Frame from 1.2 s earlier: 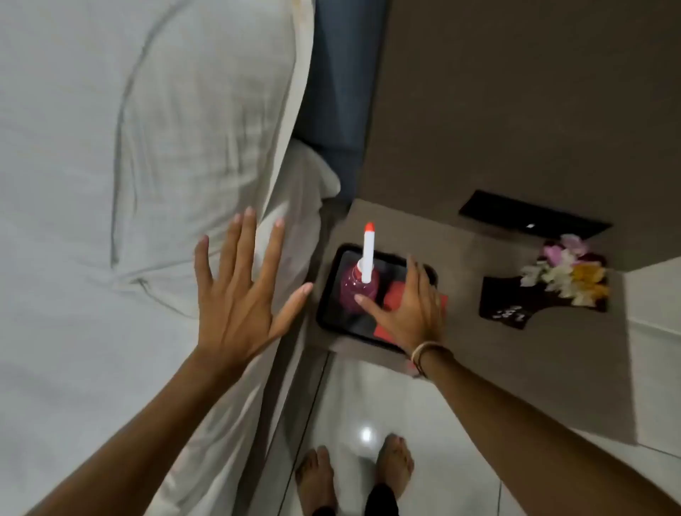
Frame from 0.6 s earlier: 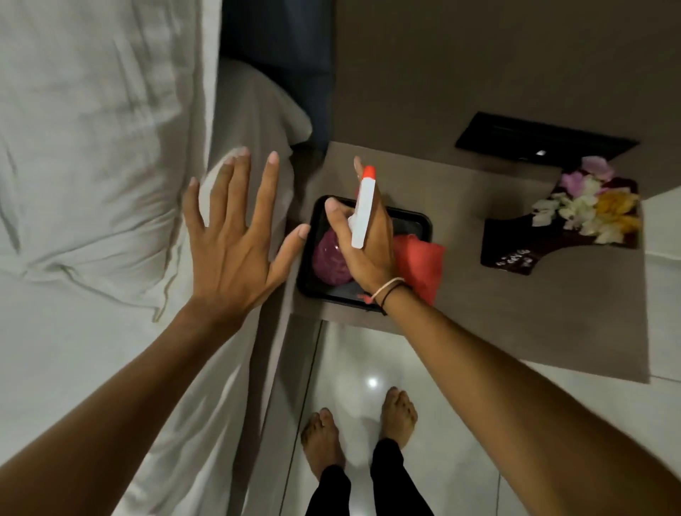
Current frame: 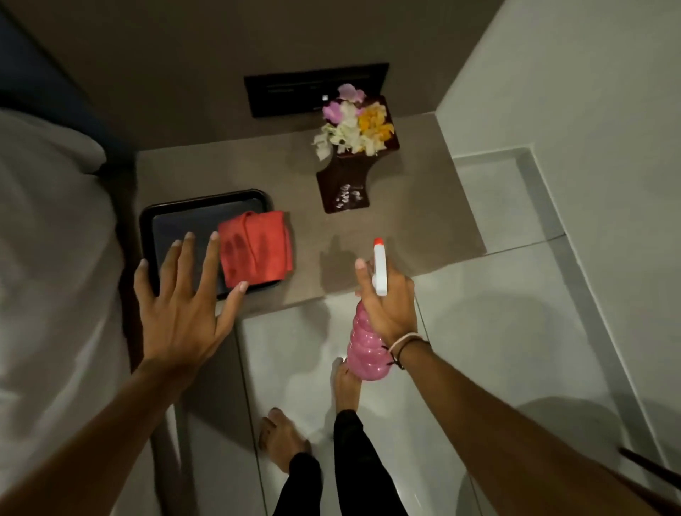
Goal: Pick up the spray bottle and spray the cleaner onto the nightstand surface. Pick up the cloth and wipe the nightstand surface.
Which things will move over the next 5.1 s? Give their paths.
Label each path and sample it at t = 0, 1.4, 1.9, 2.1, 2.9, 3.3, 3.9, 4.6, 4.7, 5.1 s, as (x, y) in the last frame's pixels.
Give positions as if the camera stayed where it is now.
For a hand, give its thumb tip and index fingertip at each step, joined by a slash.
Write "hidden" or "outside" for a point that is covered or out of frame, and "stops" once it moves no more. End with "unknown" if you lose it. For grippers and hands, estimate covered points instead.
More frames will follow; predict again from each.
pink spray bottle: (371, 325) (165, 220) (155, 231) stops
red cloth: (255, 248) (255, 248) (255, 248) (255, 248) (303, 249) (363, 255) (409, 254) (335, 211) (305, 224) (372, 200)
left hand: (239, 284)/(209, 239) (93, 276)/(38, 229) (101, 288)/(47, 255) (196, 291)/(183, 268) (297, 251)/(301, 231) (358, 248)/(351, 227) (388, 119)/(385, 80) (388, 128)/(399, 96) stops
right hand: (360, 258)/(365, 282) (105, 172)/(130, 133) (150, 234)/(169, 178) (253, 250)/(272, 207) (357, 230)/(356, 229) (372, 252)/(361, 240) (411, 245)/(435, 226) (314, 220)/(340, 191) (300, 233)/(313, 203) (341, 201)/(388, 193)

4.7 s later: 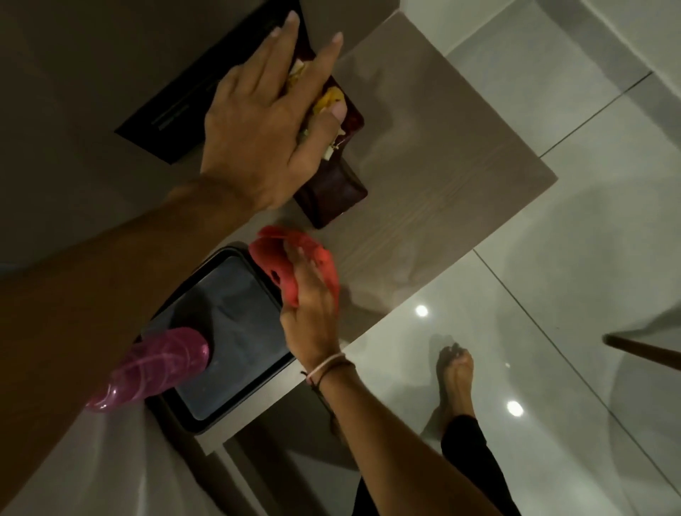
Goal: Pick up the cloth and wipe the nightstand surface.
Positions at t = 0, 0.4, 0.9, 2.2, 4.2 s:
red cloth: (297, 266) (367, 192) (382, 240) (413, 189) (400, 307)
left hand: (332, 100)/(326, 31) (329, 102)/(324, 32) (332, 101)/(324, 31) (333, 101)/(322, 32) (288, 129)/(249, 74)
right hand: (296, 283)/(292, 239) (327, 217)/(383, 176) (404, 235)/(395, 237) (418, 196)/(413, 167) (397, 265)/(376, 283)

